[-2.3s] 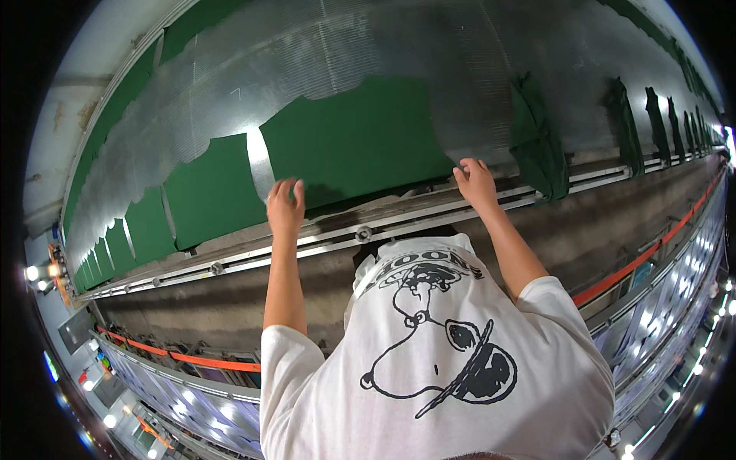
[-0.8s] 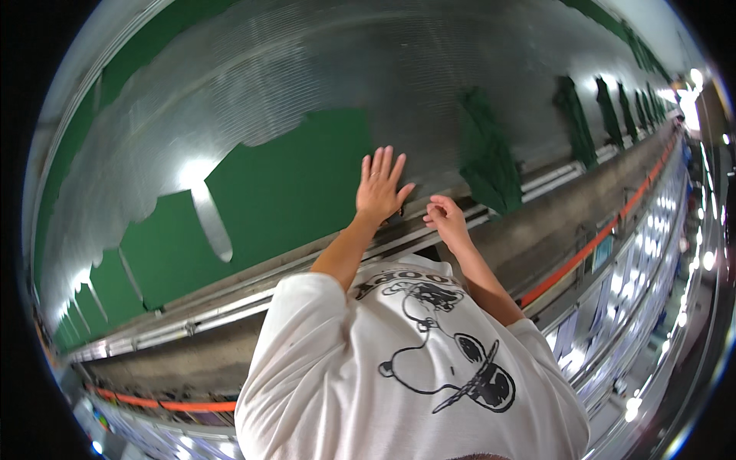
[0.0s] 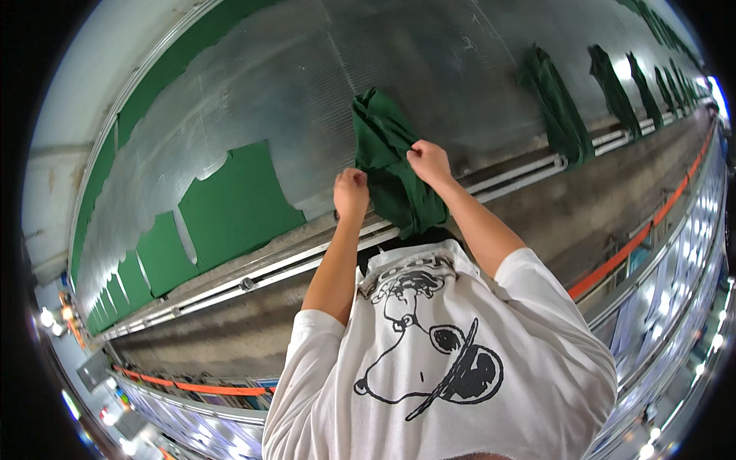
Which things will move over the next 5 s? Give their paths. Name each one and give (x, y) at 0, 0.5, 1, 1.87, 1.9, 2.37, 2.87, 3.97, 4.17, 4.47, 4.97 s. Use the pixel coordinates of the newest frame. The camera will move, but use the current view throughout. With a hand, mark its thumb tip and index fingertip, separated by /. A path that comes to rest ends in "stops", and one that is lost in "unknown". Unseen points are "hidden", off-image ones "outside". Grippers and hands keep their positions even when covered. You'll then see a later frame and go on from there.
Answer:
green fabric shirt panel: (393, 163) (417, 217) (428, 226) (380, 149) (381, 150) (386, 155) (388, 158) (391, 165) stops
left hand: (365, 176)/(353, 170) (316, 210)/(346, 213) (312, 256)/(319, 259) (292, 155)/(301, 165) (293, 156)/(302, 166) (296, 166)/(305, 176) (299, 171)/(307, 180) (300, 178)/(308, 188) stops
right hand: (407, 152)/(414, 148) (481, 169)/(472, 179) (511, 168)/(508, 175) (449, 105)/(451, 111) (449, 107)/(450, 112) (457, 119)/(456, 125) (458, 123)/(457, 129) (461, 129)/(461, 136) stops

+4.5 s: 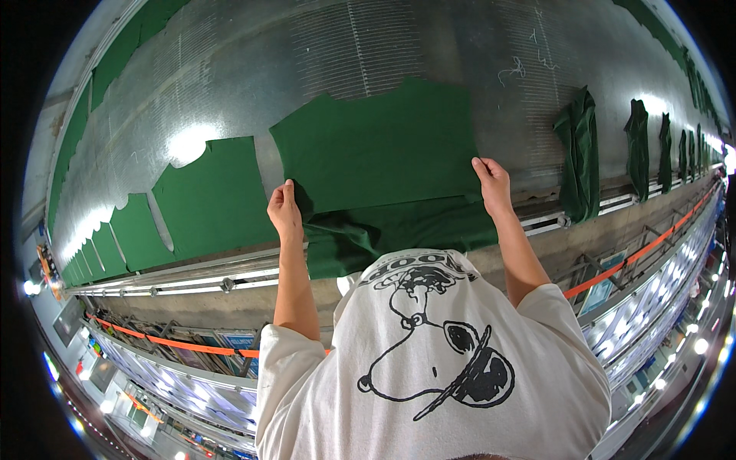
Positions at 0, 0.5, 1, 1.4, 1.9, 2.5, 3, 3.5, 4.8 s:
green fabric shirt panel: (389, 179) (389, 180) (388, 180) (388, 180) (387, 180) (382, 175) (385, 176) (384, 174) (397, 240)
left hand: (286, 179)/(294, 188) (287, 180)/(294, 188) (287, 180)/(294, 188) (287, 179)/(293, 188) (305, 166)/(280, 156) (450, 141)/(436, 106) (443, 159)/(431, 128) (285, 173)/(254, 168) (274, 319)/(262, 306)
right hand: (476, 160)/(472, 164) (475, 161)/(472, 165) (474, 161)/(471, 165) (474, 163)/(471, 166) (475, 163)/(472, 166) (483, 172)/(482, 173) (482, 177)/(485, 174) (506, 206)/(505, 203) (529, 275)/(533, 264)

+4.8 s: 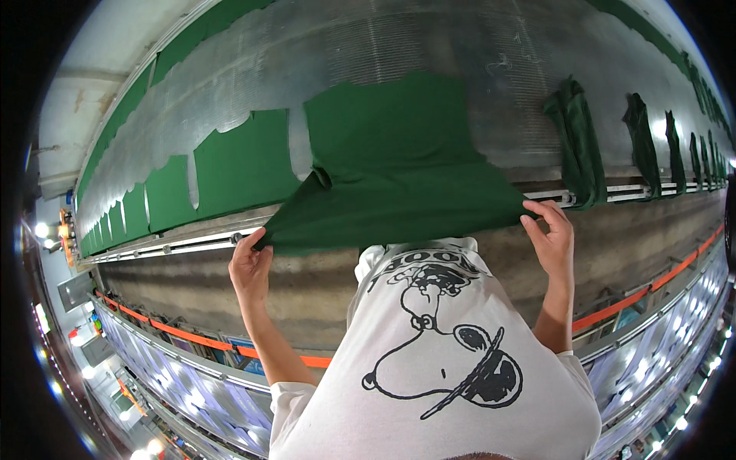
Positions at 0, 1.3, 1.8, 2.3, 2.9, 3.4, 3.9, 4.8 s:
green fabric shirt panel: (391, 170) (394, 135) (402, 133) (390, 130) stops
green fabric shirt panel: (577, 145) (577, 145) (577, 145) (577, 145) (577, 145) (566, 140) (587, 156) (601, 191)
left hand: (267, 247)/(261, 231) (316, 193)/(315, 200) (400, 132)/(391, 111) (453, 173)/(446, 142) (456, 138)/(439, 111) (498, 169)/(480, 134) (560, 165)/(561, 163) (536, 180)/(533, 179)
right hand: (527, 218)/(528, 204) (476, 184)/(479, 177) (483, 173)/(489, 176) (498, 178)/(499, 176) (533, 186)/(533, 181) (573, 162)/(578, 159) (633, 161)/(620, 159) (639, 167)/(635, 170)

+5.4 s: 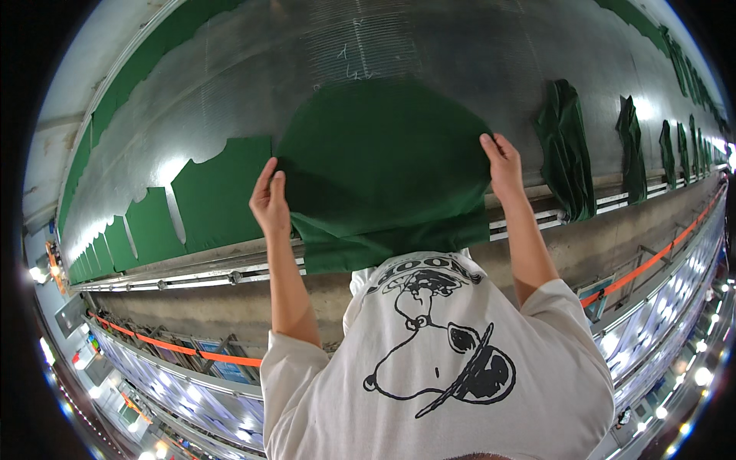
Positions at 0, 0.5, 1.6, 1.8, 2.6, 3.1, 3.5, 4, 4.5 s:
left hand: (279, 171)/(271, 159) (299, 174)/(294, 166) (301, 183)/(296, 177) (300, 184)/(296, 177) (301, 186)/(298, 180) (303, 187)/(300, 181) (333, 182)/(323, 168) (399, 170)/(393, 136) (438, 159)/(440, 124)
right hand: (484, 136)/(479, 140) (473, 146)/(471, 149) (475, 153)/(473, 153) (475, 155)/(473, 156) (475, 157)/(474, 159) (475, 160)/(473, 161) (477, 165)/(478, 167) stops

